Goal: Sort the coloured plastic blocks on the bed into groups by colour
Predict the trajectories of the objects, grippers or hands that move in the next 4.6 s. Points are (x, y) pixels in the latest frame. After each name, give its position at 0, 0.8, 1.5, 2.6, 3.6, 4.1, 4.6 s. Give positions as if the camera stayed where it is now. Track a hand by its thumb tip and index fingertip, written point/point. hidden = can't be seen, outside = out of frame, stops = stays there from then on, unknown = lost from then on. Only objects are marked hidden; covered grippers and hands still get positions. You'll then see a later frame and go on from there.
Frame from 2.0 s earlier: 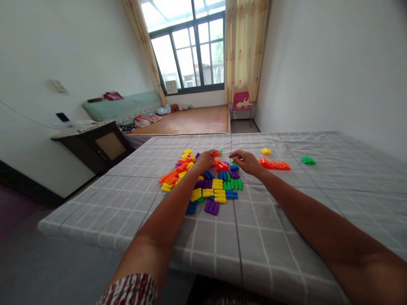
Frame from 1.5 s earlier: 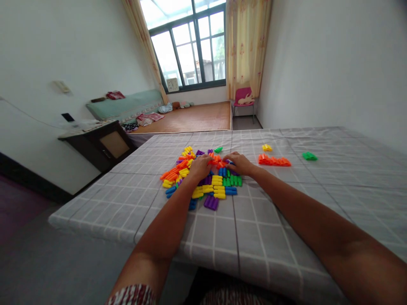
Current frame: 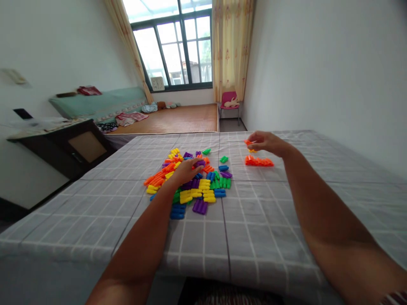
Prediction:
orange plastic block: (250, 144) (253, 159) hidden hidden hidden hidden hidden
orange plastic block: hidden hidden hidden hidden (202, 179) (272, 150) (268, 160)
left hand: (203, 167)/(204, 161) (203, 172)/(202, 171) (200, 170)/(203, 165) (182, 173)/(184, 166) (193, 173)/(196, 171) stops
right hand: (249, 148)/(249, 143) (259, 161)/(255, 152) (222, 166)/(217, 164) (215, 170)/(210, 169) (206, 185)/(201, 177) (272, 151)/(268, 151) (267, 158)/(261, 154)

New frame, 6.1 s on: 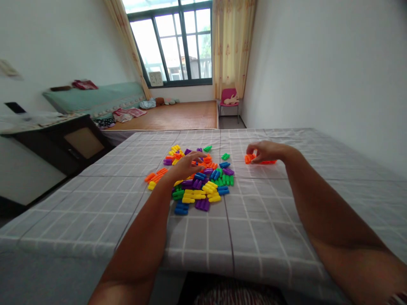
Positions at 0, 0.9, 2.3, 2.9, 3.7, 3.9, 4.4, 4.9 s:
orange plastic block: (250, 158) (251, 165) (251, 170) (277, 150) (253, 151) (252, 152) (252, 152) (251, 155)
left hand: (203, 168)/(207, 158) (196, 163)/(199, 158) (197, 164)/(200, 160) (199, 164)/(200, 161) (200, 165)/(200, 162) (200, 165)/(201, 162) (198, 164)/(200, 161) (181, 170)/(181, 171)
right hand: (251, 163)/(248, 156) (257, 170)/(254, 167) (255, 176)/(255, 170) (277, 155)/(273, 150) (254, 154)/(251, 148) (252, 156)/(249, 151) (254, 157)/(250, 149) (224, 170)/(223, 165)

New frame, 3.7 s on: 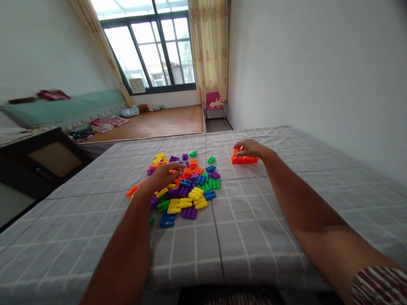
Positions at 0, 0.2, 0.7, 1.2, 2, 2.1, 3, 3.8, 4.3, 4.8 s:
orange plastic block: hidden hidden hidden hidden (153, 177) (149, 182) (209, 146) (244, 174) (245, 169) (242, 169)
orange plastic block: hidden hidden hidden hidden hidden hidden (180, 169) (234, 175) (237, 170) (234, 168)
left hand: (185, 173)/(186, 170) (184, 172)/(186, 170) (182, 172)/(185, 169) (166, 179)/(167, 180) (155, 185)/(159, 176) (155, 175)/(158, 166) (187, 170)/(186, 167) (234, 180)/(231, 173) (235, 173)/(235, 168) (225, 165)/(225, 161)
right hand: (238, 155)/(235, 150) (237, 157)/(234, 153) (238, 159)/(234, 151) (211, 175)/(209, 170) (204, 173)/(198, 172) (204, 173)/(198, 172) (211, 147)/(209, 144) (249, 177)/(242, 170) (249, 171)/(247, 169) (246, 167)/(245, 165)

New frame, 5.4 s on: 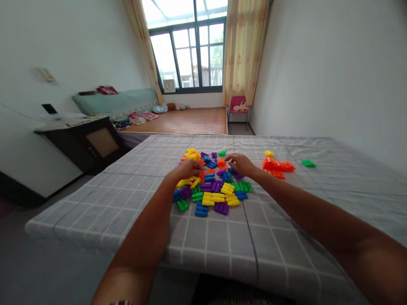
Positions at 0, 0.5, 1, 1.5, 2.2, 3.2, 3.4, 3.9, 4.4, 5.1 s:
orange plastic block: (222, 164) (221, 164) (282, 158) (289, 176) (287, 175) (286, 175) (285, 175) (281, 176) hidden hidden
orange plastic block: hidden hidden hidden hidden hidden (194, 164) (183, 163) (199, 163) (248, 152) (266, 172)
left hand: (201, 173)/(203, 174) (194, 164)/(196, 164) (198, 165)/(199, 166) (199, 166)/(198, 165) (199, 167)/(199, 166) (189, 159)/(190, 158) (185, 159)/(186, 158) (201, 167)/(202, 160) (205, 166)/(208, 161) (202, 167)/(204, 165)
right hand: (230, 163)/(225, 162) (223, 166)/(221, 163) (281, 159)/(279, 155) (293, 180)/(289, 174) (288, 161)/(288, 163) (292, 177)/(291, 174) (272, 172)/(271, 171) (208, 167)/(206, 160) (251, 158)/(248, 151) (272, 175)/(270, 169)

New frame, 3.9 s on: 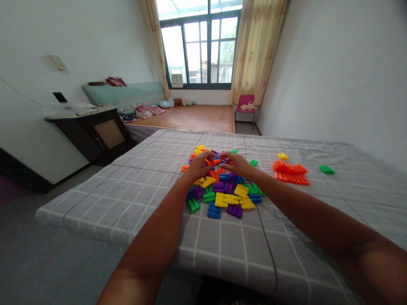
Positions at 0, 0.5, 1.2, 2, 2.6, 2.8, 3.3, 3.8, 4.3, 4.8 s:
orange plastic block: (211, 160) (264, 152) (282, 175) (277, 175) hidden hidden hidden hidden hidden hidden
orange plastic block: hidden hidden hidden hidden hidden (196, 161) (208, 160) (244, 157) (301, 173) hidden
orange plastic block: hidden hidden hidden hidden hidden hidden (198, 163) (200, 156) (234, 154) (297, 163)
left hand: (213, 164)/(214, 158) (218, 164)/(221, 160) (215, 165)/(216, 164) (210, 161)/(211, 159) (194, 167)/(193, 163) (201, 169)/(202, 164) (201, 168)/(203, 159) (205, 160)/(202, 155) (237, 161)/(231, 154) (292, 168)/(291, 143)
right hand: (221, 165)/(218, 158) (267, 159)/(264, 152) (289, 179)/(286, 173) (281, 178)/(273, 176) (265, 179)/(261, 179) (248, 177)/(243, 177) (208, 162)/(208, 159) (245, 165)/(239, 155) (297, 180)/(295, 168) (301, 172)/(287, 157)

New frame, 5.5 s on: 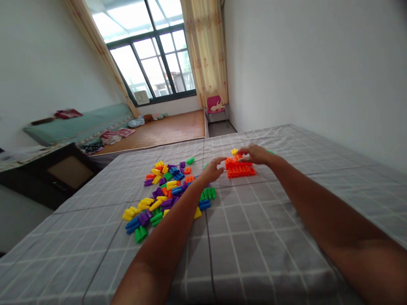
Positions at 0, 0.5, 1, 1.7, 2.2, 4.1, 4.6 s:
orange plastic block: hidden hidden hidden (161, 176) (211, 171) hidden hidden
orange plastic block: hidden hidden hidden hidden (141, 187) (141, 187) (160, 173)
left hand: (223, 170)/(228, 159) (222, 170)/(226, 160) (161, 172)/(163, 168) (161, 182)/(165, 174) (209, 175)/(214, 161) (136, 183)/(135, 181) (164, 179)/(160, 172)
right hand: (240, 161)/(238, 155) (237, 159)/(234, 148) (229, 155)/(224, 149) (229, 157)/(224, 155) (225, 171)/(213, 162) unknown

